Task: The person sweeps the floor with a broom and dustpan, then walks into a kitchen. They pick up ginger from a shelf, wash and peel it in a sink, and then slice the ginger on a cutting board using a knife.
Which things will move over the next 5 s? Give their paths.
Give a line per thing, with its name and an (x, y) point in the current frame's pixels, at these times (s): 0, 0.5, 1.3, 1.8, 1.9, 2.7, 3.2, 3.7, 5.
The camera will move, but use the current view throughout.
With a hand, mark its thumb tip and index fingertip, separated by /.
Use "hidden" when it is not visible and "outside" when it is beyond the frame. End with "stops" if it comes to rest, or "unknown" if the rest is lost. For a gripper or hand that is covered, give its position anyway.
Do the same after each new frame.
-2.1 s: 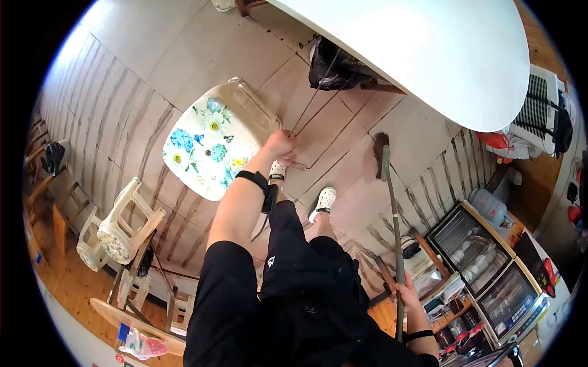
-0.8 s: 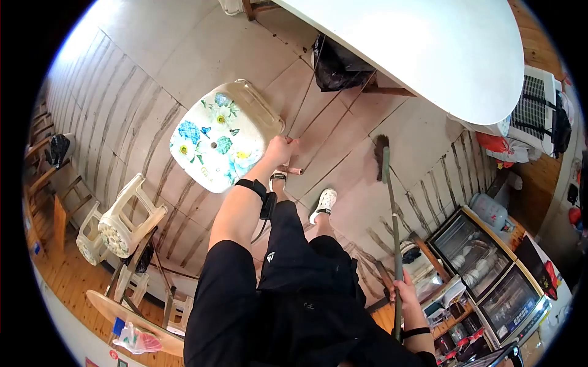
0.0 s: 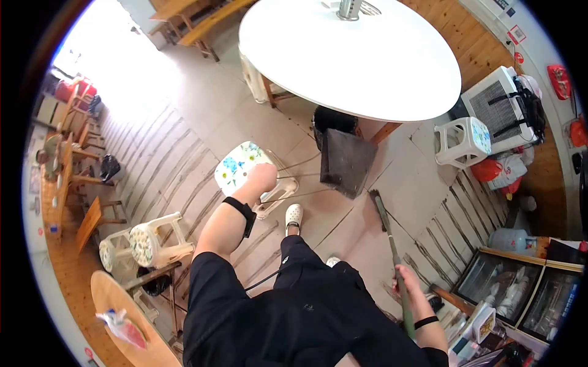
green long-handled broom: (392, 246) (389, 266) (129, 232) (111, 120) (115, 108) (122, 50) (115, 46) (108, 40) (95, 43)
dark dustpan with wire handle: (344, 162) (300, 236) (194, 230) (153, 167) (148, 162) (123, 143) (117, 114) (109, 95) (100, 70)
left hand: (269, 179)/(268, 178) (263, 283)/(264, 279) (126, 255)/(126, 250) (89, 175)/(90, 176) (86, 166)/(87, 167) (85, 120)/(85, 121) (86, 96)/(86, 97) (84, 82)/(85, 83) (82, 65)/(83, 66)
right hand: (401, 268)/(397, 266) (400, 268)/(401, 261) (132, 231)/(126, 226) (112, 120)/(110, 115) (116, 105)/(115, 102) (121, 53)/(122, 51) (114, 46)/(115, 45) (107, 40)/(108, 40) (95, 42)/(96, 41)

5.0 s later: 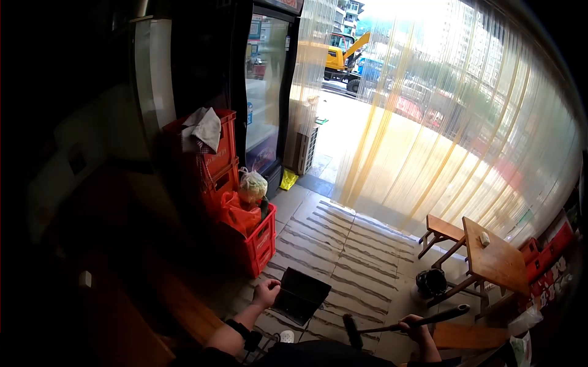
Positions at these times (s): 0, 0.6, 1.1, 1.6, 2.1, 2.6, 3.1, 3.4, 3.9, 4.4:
green long-handled broom: (395, 327) (367, 165) (351, 128) (375, 129) (370, 123) (345, 113) (325, 110) (328, 119) (329, 119) hidden
dark dustpan with wire handle: (300, 295) (301, 217) (310, 191) (334, 168) (333, 163) (317, 163) (318, 164) (318, 164) (318, 164) hidden
left hand: (279, 283)/(279, 281) (303, 171)/(302, 171) (319, 140)/(318, 141) (340, 129)/(340, 130) (338, 131)/(338, 132) (331, 131)/(330, 131) (332, 132)/(330, 134) (339, 150)/(341, 152) (344, 171)/(345, 174) (343, 200)/(346, 203)
right hand: (400, 324)/(402, 323) (367, 163)/(367, 163) (351, 126)/(351, 126) (376, 127)/(376, 126) (370, 123)/(370, 123) (347, 112)/(347, 113) (326, 111)/(325, 111) (330, 120)/(328, 118) (329, 130)/(327, 130) (308, 153)/(308, 151)

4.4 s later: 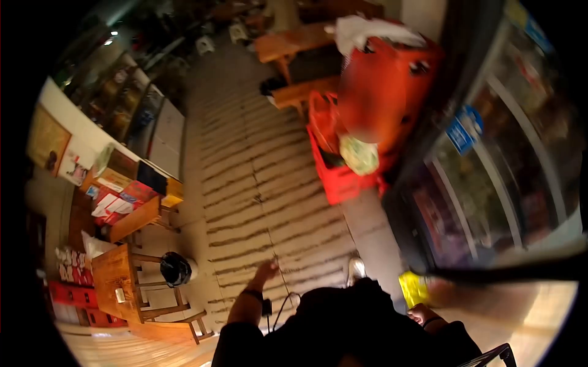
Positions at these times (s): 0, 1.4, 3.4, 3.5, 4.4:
left hand: (278, 268)/(275, 271) (194, 135)/(194, 138) (194, 51)/(193, 53) (196, 40)/(196, 41) (194, 39)/(194, 40)
right hand: (407, 313)/(410, 315) (241, 69)/(242, 69) (223, 30)/(224, 31) (227, 30)/(227, 30) (225, 22)/(226, 22)

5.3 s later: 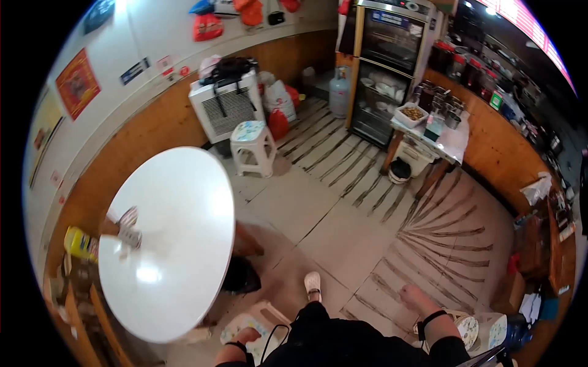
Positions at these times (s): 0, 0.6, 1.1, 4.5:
left hand: (258, 337)/(259, 336) (282, 162)/(281, 164) (263, 161)/(262, 164) (372, 21)/(372, 22)
right hand: (400, 294)/(403, 295) (399, 217)/(398, 221) (344, 101)/(345, 103) (392, 18)/(392, 18)

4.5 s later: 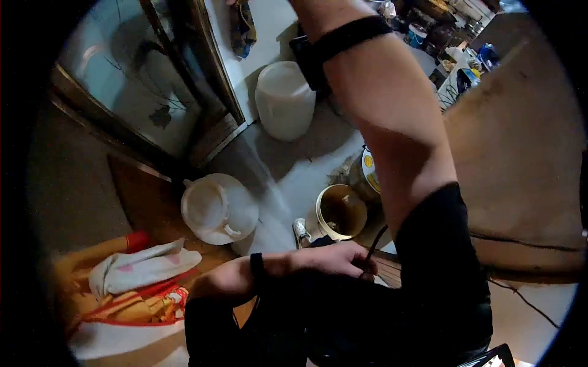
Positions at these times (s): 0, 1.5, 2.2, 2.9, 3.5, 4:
left hand: (369, 272)/(370, 266) (315, 27)/(324, 28) (356, 18)/(359, 25) (416, 24)/(413, 30) (426, 20)/(426, 22) (446, 24)/(444, 27)
right hand: (234, 8)/(231, 7) outside outside outside outside outside

